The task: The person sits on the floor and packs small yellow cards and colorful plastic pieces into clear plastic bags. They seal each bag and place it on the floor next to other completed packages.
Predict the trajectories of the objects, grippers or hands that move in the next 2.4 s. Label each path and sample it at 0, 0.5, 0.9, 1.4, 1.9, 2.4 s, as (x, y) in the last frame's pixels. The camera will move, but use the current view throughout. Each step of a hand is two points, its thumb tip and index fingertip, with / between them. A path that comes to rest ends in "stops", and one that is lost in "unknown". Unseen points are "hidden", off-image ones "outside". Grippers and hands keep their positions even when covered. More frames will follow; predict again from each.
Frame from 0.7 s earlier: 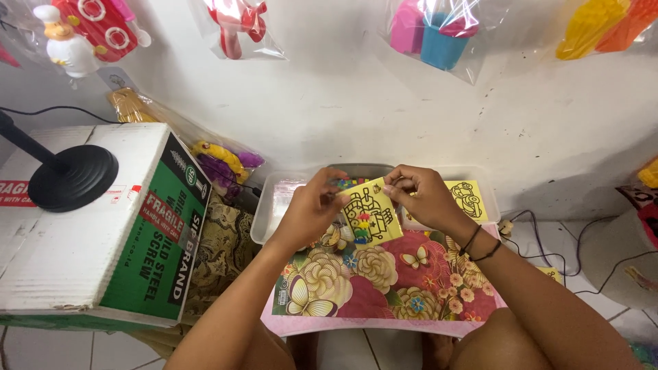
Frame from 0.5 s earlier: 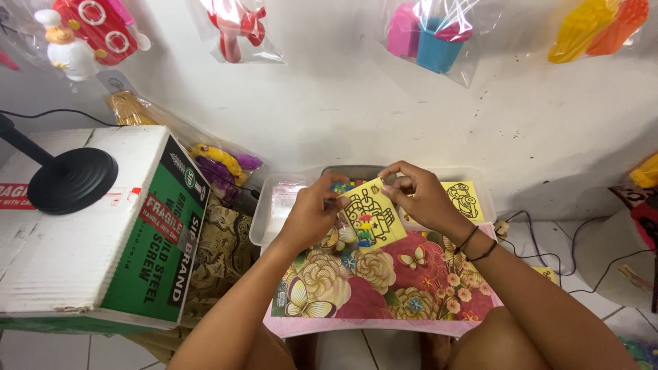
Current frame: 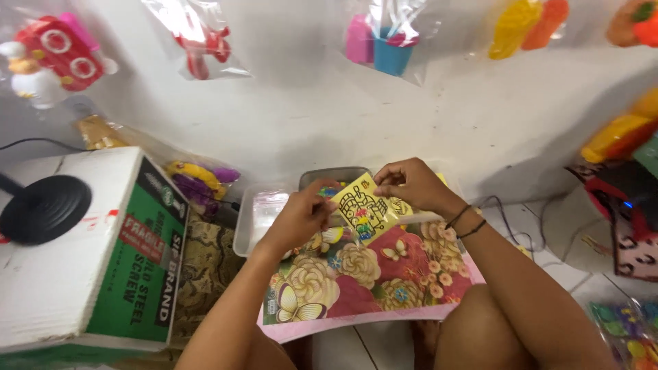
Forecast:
clear bag with yellow card and colorful pieces: (364, 209) (493, 191) (592, 276) (553, 330) (532, 342) (536, 340)
left hand: (334, 206)/(338, 187) (325, 225)/(335, 207) (297, 220)/(307, 205) (276, 219)/(279, 210) (256, 234)/(257, 227) (263, 233)/(265, 228)
right hand: (378, 192)/(375, 186) (519, 180)/(520, 175) (624, 274)/(621, 272) (579, 333)/(574, 333) (549, 339)/(547, 339) (521, 341)/(538, 331)

